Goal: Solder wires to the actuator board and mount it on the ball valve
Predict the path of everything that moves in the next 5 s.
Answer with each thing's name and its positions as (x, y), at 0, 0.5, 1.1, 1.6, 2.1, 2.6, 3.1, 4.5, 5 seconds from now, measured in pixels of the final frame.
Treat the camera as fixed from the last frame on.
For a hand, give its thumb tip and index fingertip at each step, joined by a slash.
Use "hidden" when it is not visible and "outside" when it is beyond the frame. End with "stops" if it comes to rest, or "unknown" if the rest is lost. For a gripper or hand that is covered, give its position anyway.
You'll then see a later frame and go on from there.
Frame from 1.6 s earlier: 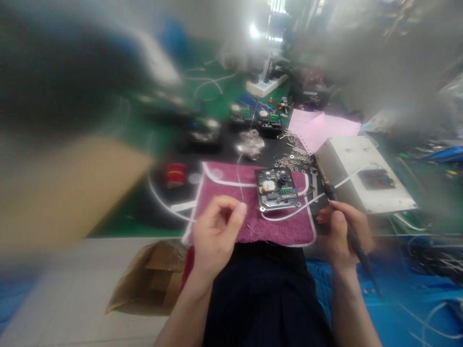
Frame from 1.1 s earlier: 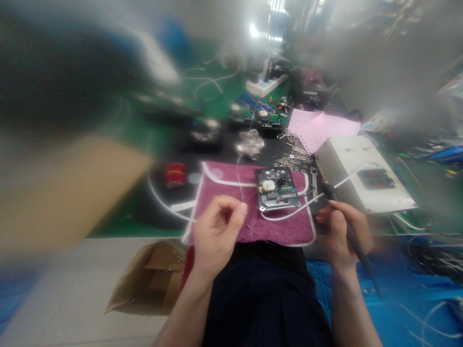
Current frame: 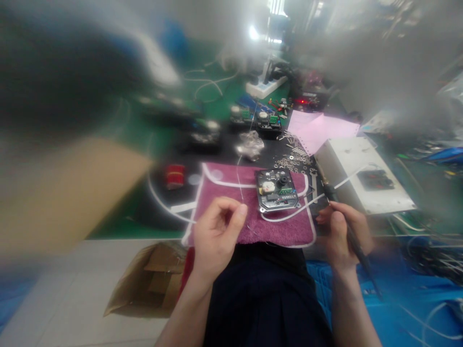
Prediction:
black actuator with circuit board: (276, 191) (276, 191) (276, 191) (276, 191) (278, 190) (274, 178) (275, 174) hidden (270, 186)
black soldering iron: (344, 221) (345, 221) (345, 220) (346, 221) (345, 221) (344, 222) (344, 221) (404, 63) (373, 73)
thin solder wire: (239, 176) (239, 176) (239, 176) (238, 176) (239, 156) stops
left hand: (244, 208)/(241, 214) (244, 208)/(241, 214) (244, 208)/(241, 214) (244, 208)/(241, 213) (281, 218)/(270, 173) (276, 194)/(260, 167) (272, 188)/(259, 166) unknown
right hand: (336, 213)/(332, 204) (337, 213)/(333, 204) (336, 213)/(333, 204) (335, 214)/(335, 202) (335, 213)/(335, 201) (335, 213)/(335, 201) (335, 214)/(335, 202) (389, 36)/(386, 47) unknown

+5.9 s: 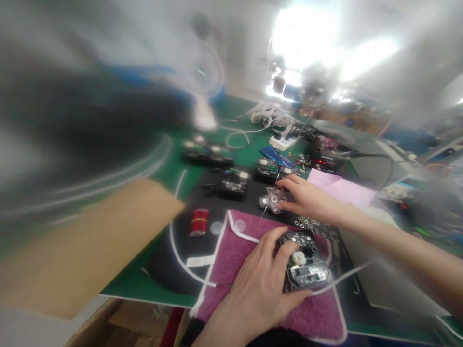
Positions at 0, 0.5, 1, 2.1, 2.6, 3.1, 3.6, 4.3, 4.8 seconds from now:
black actuator with circuit board: (304, 261) (305, 264) (304, 260) (341, 235) (346, 243) (384, 289) (402, 271) (324, 268) (321, 262)
silver metal ball valve: (274, 200) (290, 190) (402, 244) (305, 295) (327, 306) stops
left hand: (307, 298)/(298, 246) (307, 295)/(299, 240) (307, 290)/(297, 238) (346, 260)/(328, 210) (348, 289)/(327, 206) outside/(373, 229) (340, 247)/(347, 219) (301, 270)/(299, 234) (338, 309)/(310, 240)
right hand: (279, 206)/(276, 186) (284, 197)/(297, 183) (378, 251)/(410, 237) (297, 296)/(295, 262) (396, 339)/(389, 319) outside/(413, 249) (391, 315)/(436, 262) (299, 298)/(355, 269) (306, 293)/(347, 260)

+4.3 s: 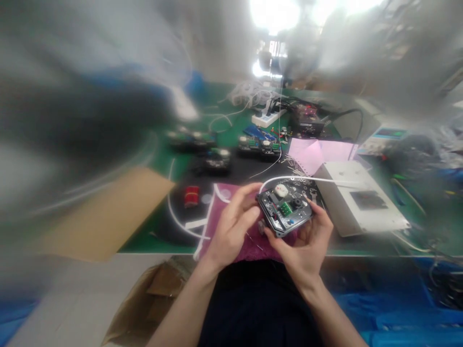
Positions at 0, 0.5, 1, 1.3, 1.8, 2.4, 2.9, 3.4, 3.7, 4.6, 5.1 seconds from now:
black actuator with circuit board: (284, 206) (286, 206) (281, 207) (283, 208) (272, 207) (287, 217) (283, 211) stops
silver metal ball valve: (263, 227) (263, 227) hidden hidden hidden (284, 240) (280, 236) stops
left hand: (263, 209)/(264, 186) (296, 232)/(274, 189) (287, 234)/(265, 193) (290, 233)/(266, 191) (289, 230)/(263, 189) (286, 246)/(277, 193) (282, 235)/(271, 186) (284, 233)/(271, 186) (285, 232)/(271, 185) (284, 238)/(271, 187) (285, 237)/(272, 187)
right hand: (267, 231)/(311, 203) (279, 231)/(311, 202) (280, 231)/(315, 202) (279, 234)/(316, 204) (266, 233)/(274, 214) (269, 240)/(279, 217) (271, 242)/(282, 221) (271, 241)/(281, 220) (271, 241)/(279, 217) (271, 243)/(280, 219) (272, 241)/(280, 215)

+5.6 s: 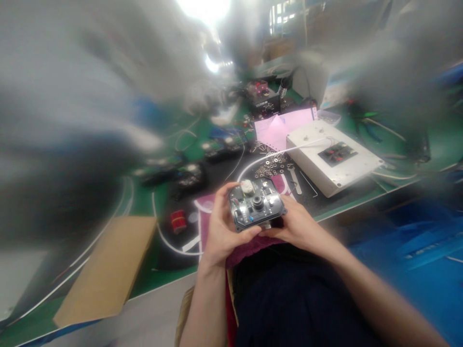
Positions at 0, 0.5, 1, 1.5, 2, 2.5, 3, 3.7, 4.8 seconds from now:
right hand: (261, 231)/(260, 207) (260, 230)/(260, 207) (342, 127)/(338, 125) (321, 128)/(321, 129) (324, 126)/(327, 127) (325, 127)/(330, 125) (320, 129)/(324, 128) stops

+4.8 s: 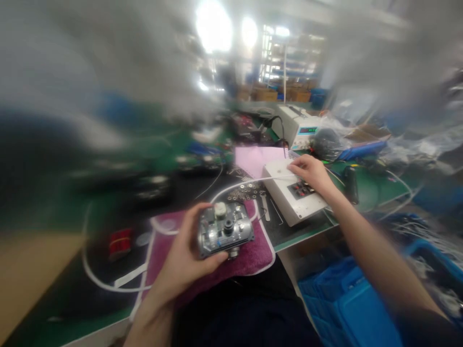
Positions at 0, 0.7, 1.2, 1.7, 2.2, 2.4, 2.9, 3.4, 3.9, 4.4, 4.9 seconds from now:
black actuator with circuit board: (225, 228) (224, 229) (225, 228) (226, 224) (214, 208) (200, 206) (207, 243) (210, 245) (208, 259) (209, 257) (222, 251)
silver metal ball valve: (233, 253) (220, 259) (226, 254) (230, 249) (234, 246) (228, 241) (252, 211) (244, 210) stops
left hand: (228, 252)/(209, 208) (228, 261)/(210, 208) (228, 262)/(210, 210) (229, 258)/(212, 208) (223, 240)/(193, 202) (204, 237)/(186, 197) (199, 270)/(197, 214) (181, 227)/(212, 229) (193, 234)/(228, 254) (187, 226)/(222, 237) (182, 231)/(215, 224)

